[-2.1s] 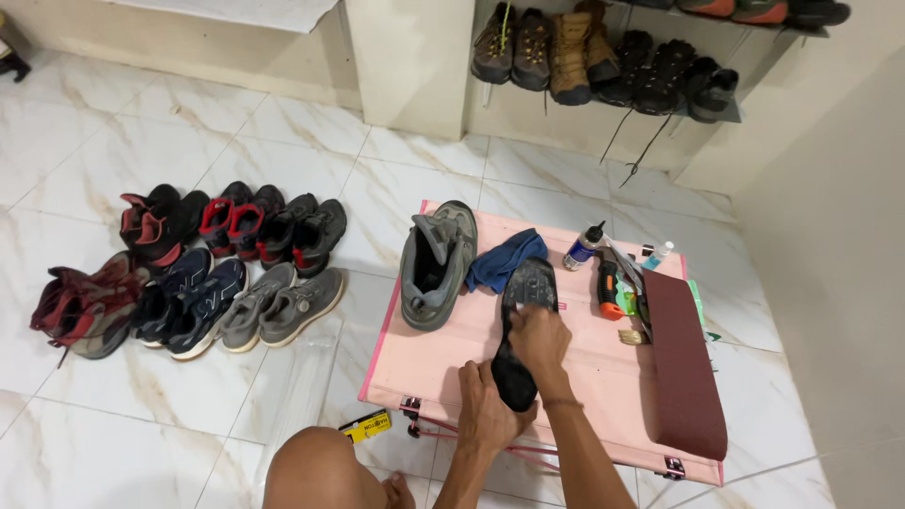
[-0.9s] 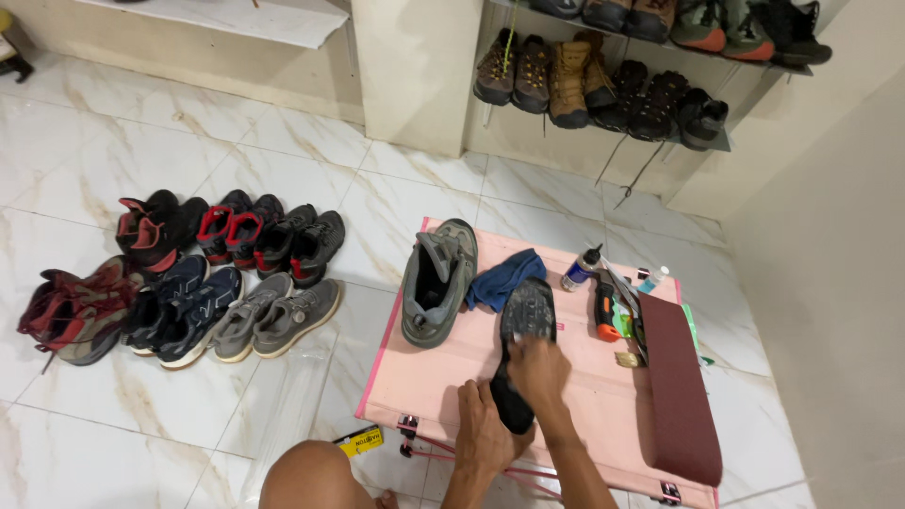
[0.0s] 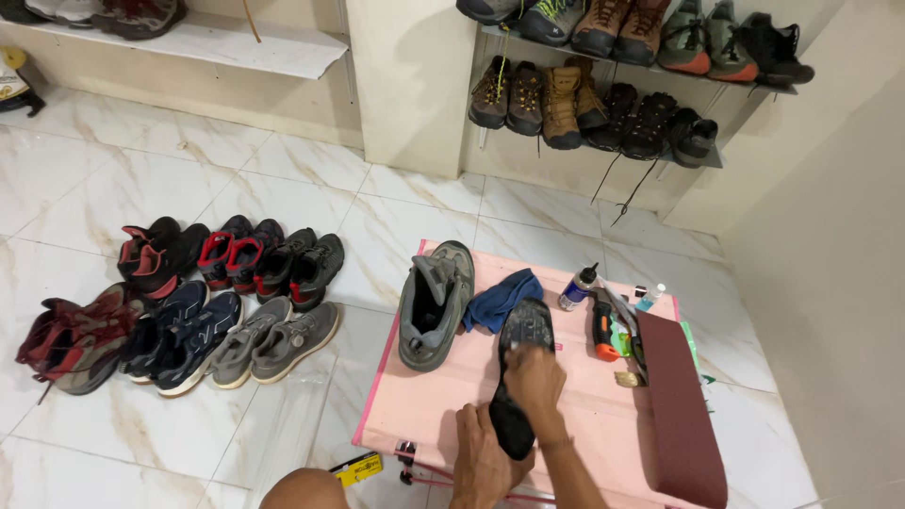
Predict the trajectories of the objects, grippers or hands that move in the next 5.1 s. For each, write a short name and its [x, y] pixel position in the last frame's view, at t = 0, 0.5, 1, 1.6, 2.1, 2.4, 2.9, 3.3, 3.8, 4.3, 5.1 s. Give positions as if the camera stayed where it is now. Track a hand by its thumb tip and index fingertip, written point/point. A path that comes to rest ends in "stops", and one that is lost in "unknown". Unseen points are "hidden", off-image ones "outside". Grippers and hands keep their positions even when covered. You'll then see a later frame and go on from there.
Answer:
black shoe sole: [519, 378] [521, 375] [520, 378] [522, 376] [520, 393] stops
small piece of maroon sandpaper: [512, 349] [510, 367] [510, 343] [508, 329] [509, 348] [505, 346] [515, 319] [513, 315] [505, 345] stops
left hand: [533, 448]/[493, 412] [533, 446]/[496, 407] [530, 448]/[496, 412] [534, 447]/[493, 403] [530, 474]/[489, 426] [528, 470]/[488, 426] [530, 471]/[495, 434] [540, 464]/[500, 434] [535, 467]/[493, 435] [539, 474]/[497, 439] [530, 466]/[494, 437]
right hand: [512, 356]/[511, 359] [511, 371]/[513, 382] [509, 349]/[512, 354] [511, 337]/[509, 341] [513, 361]/[507, 365] [507, 344]/[509, 356] [519, 332]/[517, 335] [514, 318]/[515, 327] [508, 350]/[506, 355] [520, 321]/[519, 331] [513, 345]/[512, 355]

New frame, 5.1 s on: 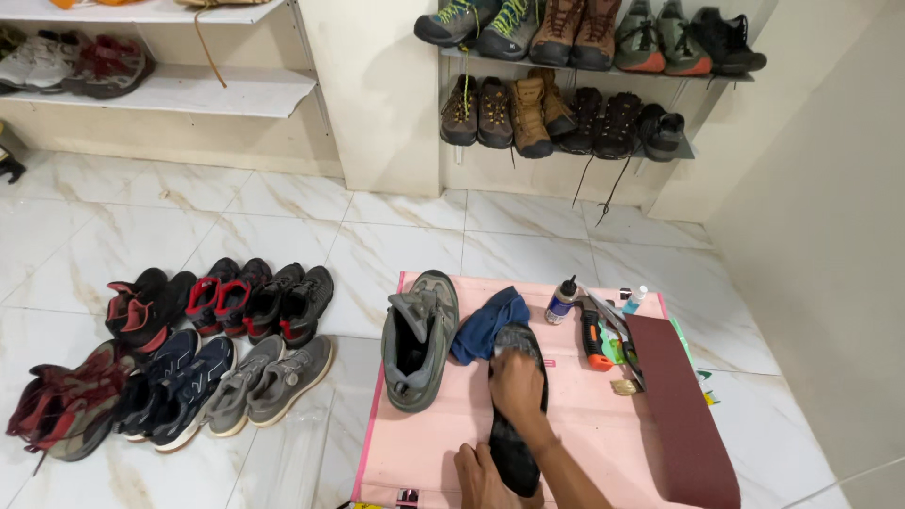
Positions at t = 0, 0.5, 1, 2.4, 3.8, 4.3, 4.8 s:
small piece of maroon sandpaper: [498, 355] [499, 360] [501, 365] [518, 379] [516, 364] [507, 394] [517, 382]
left hand: [533, 482]/[493, 457] [539, 483]/[493, 450] [536, 470]/[492, 444] [534, 472]/[493, 437] [538, 473]/[497, 441] [538, 478]/[498, 448] [540, 471]/[499, 437]
right hand: [503, 360]/[503, 370] [510, 333]/[514, 340] [506, 374]/[501, 383] [518, 382]/[524, 392] [513, 366]/[518, 375] [506, 399]/[509, 408] [515, 372]/[513, 383]

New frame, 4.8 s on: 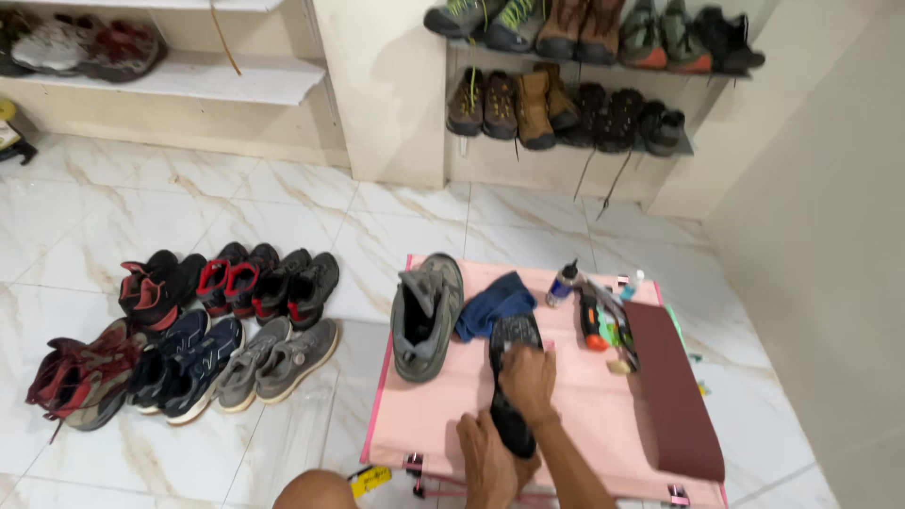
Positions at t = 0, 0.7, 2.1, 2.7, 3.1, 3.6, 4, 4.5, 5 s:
black shoe sole: [515, 383] [517, 386] [529, 387] [540, 390] [540, 390] [540, 390] [524, 379] stops
small piece of maroon sandpaper: [514, 365] [529, 348] [596, 377] [564, 374] [562, 369] [572, 368] [569, 387] [535, 381] [542, 375]
left hand: [533, 450]/[495, 417] [535, 448]/[491, 422] [511, 406]/[502, 405] [557, 391]/[561, 355] [558, 368]/[552, 353] [567, 360]/[562, 360] [566, 432]/[490, 388] [550, 453]/[504, 392] [552, 446]/[503, 391]
right hand: [512, 356]/[510, 367] [519, 334]/[527, 350] [604, 357]/[606, 377] [583, 355]/[603, 326] [570, 375]/[573, 337] [574, 358]/[580, 348] [550, 377]/[560, 384] [529, 385]/[541, 394] [536, 376]/[548, 381]

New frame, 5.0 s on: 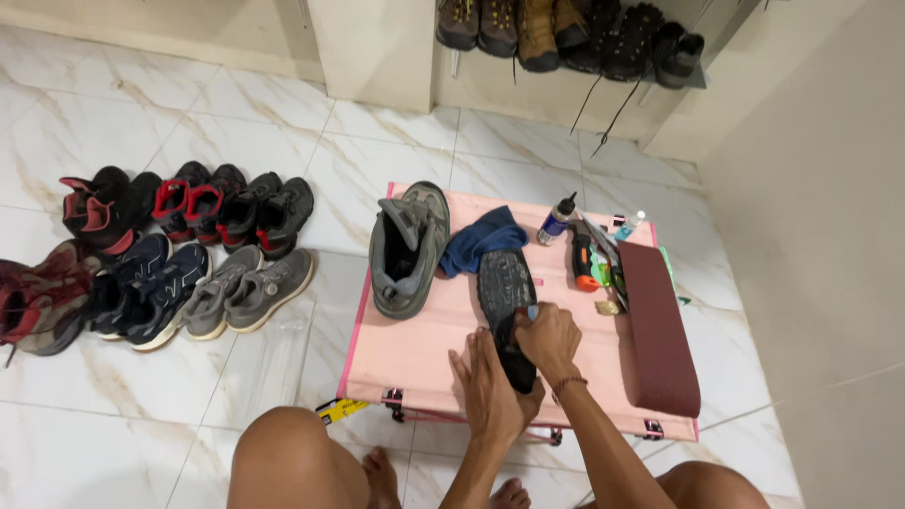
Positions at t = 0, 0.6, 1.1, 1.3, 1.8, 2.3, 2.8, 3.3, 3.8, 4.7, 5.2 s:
small piece of maroon sandpaper: [527, 315] [530, 316] [524, 319] [520, 333] [519, 327] [521, 314] [519, 329] [515, 337] [522, 312] [521, 310] [523, 300]
left hand: [533, 386]/[488, 331] [536, 383]/[489, 331] [540, 378]/[486, 330] [536, 386]/[487, 332] [513, 370]/[484, 331] [535, 386]/[485, 332] [515, 372]/[485, 332] [530, 384]/[483, 330] stops
right hand: [522, 317]/[533, 321] [524, 319]/[537, 323] [518, 316]/[528, 323] [517, 338]/[528, 342] [514, 327]/[526, 335] [516, 318]/[529, 323] [514, 331]/[525, 335] [512, 337]/[519, 342] [517, 316]/[526, 317] [521, 312]/[532, 314] [519, 303]/[532, 303]

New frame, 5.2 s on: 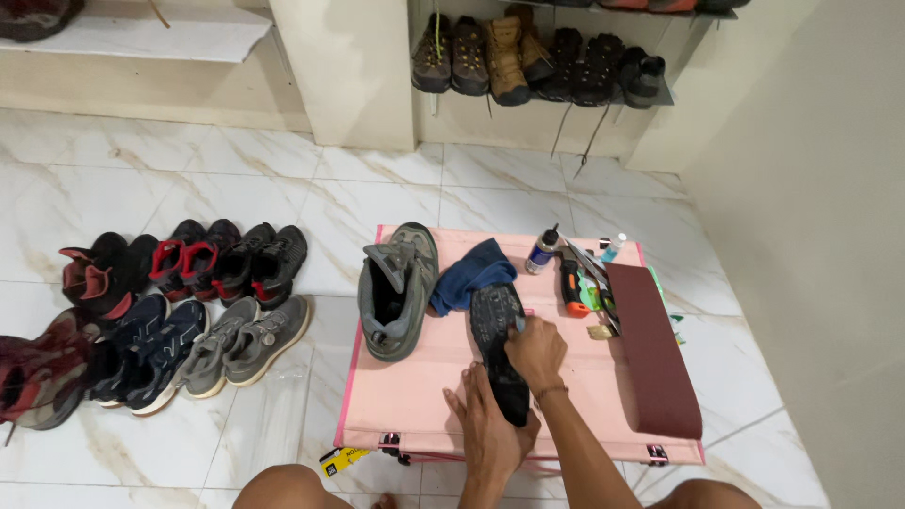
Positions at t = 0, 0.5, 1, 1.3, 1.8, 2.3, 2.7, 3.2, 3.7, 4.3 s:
small piece of maroon sandpaper: [516, 328] [521, 337] [518, 321] [519, 318] [522, 329] [531, 330] [523, 366] [524, 348] [522, 368] [528, 335]
right hand: [512, 331]/[525, 330] [519, 343]/[531, 341] [518, 324]/[527, 325] [520, 321]/[527, 323] [526, 336]/[530, 335] [528, 333]/[535, 341] [520, 367]/[527, 369] [518, 346]/[529, 348] [517, 368]/[526, 369] [522, 336]/[529, 336]

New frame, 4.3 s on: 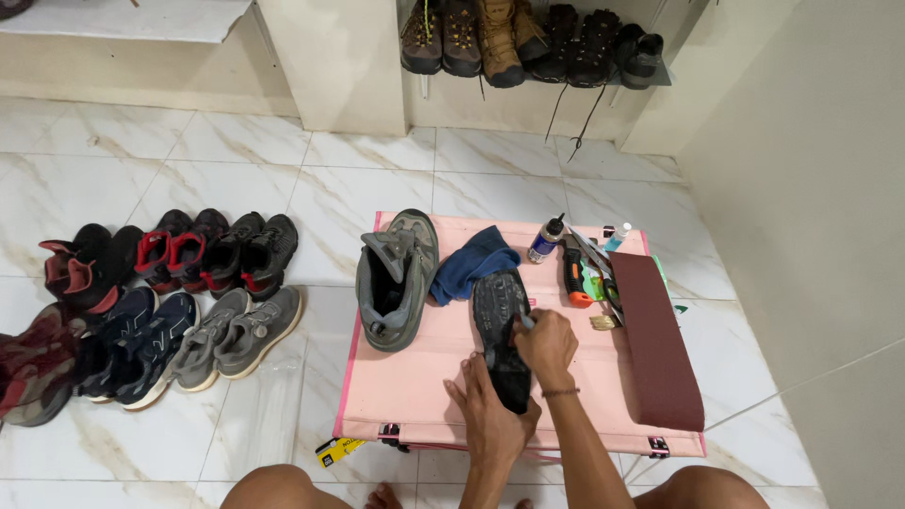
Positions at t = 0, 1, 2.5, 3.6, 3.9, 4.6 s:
black shoe sole: [503, 339] [504, 342] [505, 345] [506, 348] [508, 365] [506, 385]
small piece of maroon sandpaper: [525, 324] [513, 298] [519, 297] [515, 312] [515, 310] [500, 321]
left hand: [527, 405]/[479, 354] [530, 406]/[482, 356] [532, 409]/[481, 359] [535, 403]/[483, 363] [539, 433]/[484, 377] [525, 412]/[476, 367]
right hand: [518, 325]/[526, 324] [508, 298]/[517, 300] [511, 295]/[523, 300] [505, 314]/[515, 311] [506, 313]/[516, 319] [491, 325]/[507, 322]

